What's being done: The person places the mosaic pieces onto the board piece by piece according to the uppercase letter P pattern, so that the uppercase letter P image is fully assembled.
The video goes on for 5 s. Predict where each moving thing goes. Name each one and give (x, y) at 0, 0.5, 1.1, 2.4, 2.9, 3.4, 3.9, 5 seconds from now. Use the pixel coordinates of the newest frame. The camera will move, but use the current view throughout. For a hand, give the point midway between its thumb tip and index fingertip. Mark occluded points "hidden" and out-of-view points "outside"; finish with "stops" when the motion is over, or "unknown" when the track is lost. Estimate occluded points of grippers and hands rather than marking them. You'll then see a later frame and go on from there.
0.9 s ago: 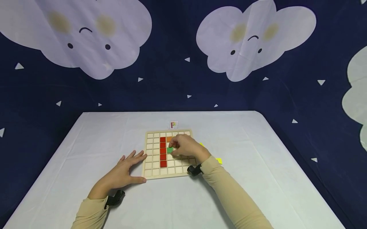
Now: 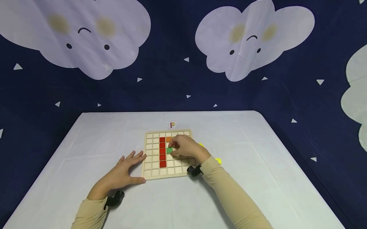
right hand: (171, 152) (177, 149) (200, 147) (221, 163) (219, 161) (217, 160) (217, 161) (212, 161)

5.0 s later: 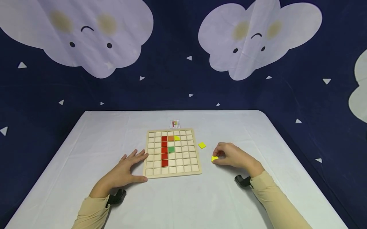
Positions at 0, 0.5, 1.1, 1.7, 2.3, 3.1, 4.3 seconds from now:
yellow quarter-circle tile: (214, 158) (202, 151) (183, 148) (178, 148) stops
right hand: (214, 161) (202, 154) (183, 150) (178, 150) (178, 150) (178, 150) (204, 146)

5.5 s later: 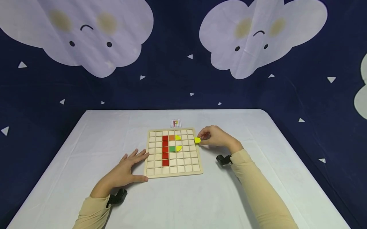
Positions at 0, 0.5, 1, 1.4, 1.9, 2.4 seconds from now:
yellow square tile: (197, 140) (191, 139) (184, 140) (180, 142) (179, 143) hidden
right hand: (200, 142) (193, 141) (186, 141) (182, 143) (181, 144) unknown

